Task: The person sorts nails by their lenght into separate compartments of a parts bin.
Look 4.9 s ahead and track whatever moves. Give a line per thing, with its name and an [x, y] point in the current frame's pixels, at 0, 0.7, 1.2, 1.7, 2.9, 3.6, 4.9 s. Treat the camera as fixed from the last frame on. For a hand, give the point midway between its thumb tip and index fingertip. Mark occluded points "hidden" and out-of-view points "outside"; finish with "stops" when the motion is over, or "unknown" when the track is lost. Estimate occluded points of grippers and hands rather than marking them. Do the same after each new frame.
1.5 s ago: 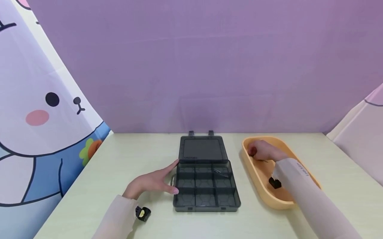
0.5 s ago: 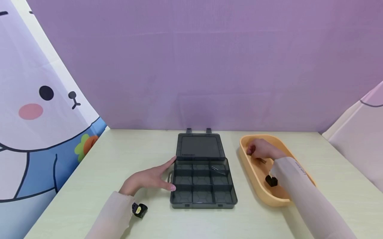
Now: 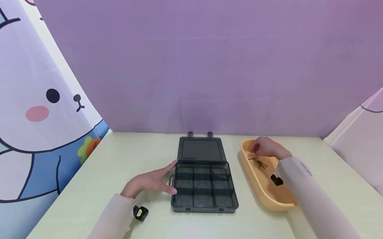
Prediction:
long dark nail: hidden [255, 150] [256, 147] [253, 148] [239, 153] [224, 158] [217, 162]
right hand: [252, 153] [255, 151] [255, 150] [252, 150] [241, 156] [227, 160] [220, 163]

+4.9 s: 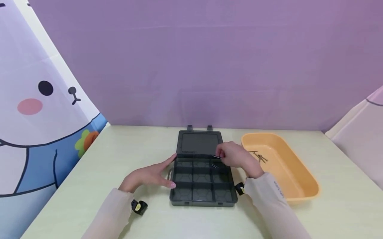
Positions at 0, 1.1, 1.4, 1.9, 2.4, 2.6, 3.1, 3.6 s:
right hand: [220, 158] [219, 158] [219, 158] [221, 159] [227, 157] [230, 157] [241, 152] [248, 150]

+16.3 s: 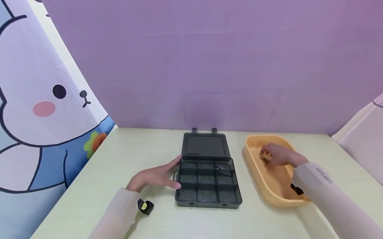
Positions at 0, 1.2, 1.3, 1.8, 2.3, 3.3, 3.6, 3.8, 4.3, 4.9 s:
short dark nail: hidden hidden [265, 162] [269, 160] [270, 160] [274, 156] [273, 157] [273, 158] [270, 158] [265, 157]
right hand: [264, 162] [267, 163] [266, 163] [267, 162] [267, 160] [271, 158] [271, 160] [271, 161] [269, 160] [264, 160]

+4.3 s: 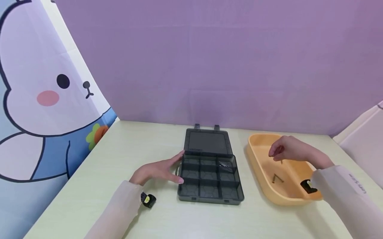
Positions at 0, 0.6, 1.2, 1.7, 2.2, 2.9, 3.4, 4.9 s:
short dark nail: [273, 157] [268, 156] [261, 156] [249, 159] [238, 161] [224, 166] [228, 179] [228, 179]
right hand: [271, 159] [267, 158] [259, 159] [249, 162] [238, 164] [225, 168] [223, 170] [251, 159]

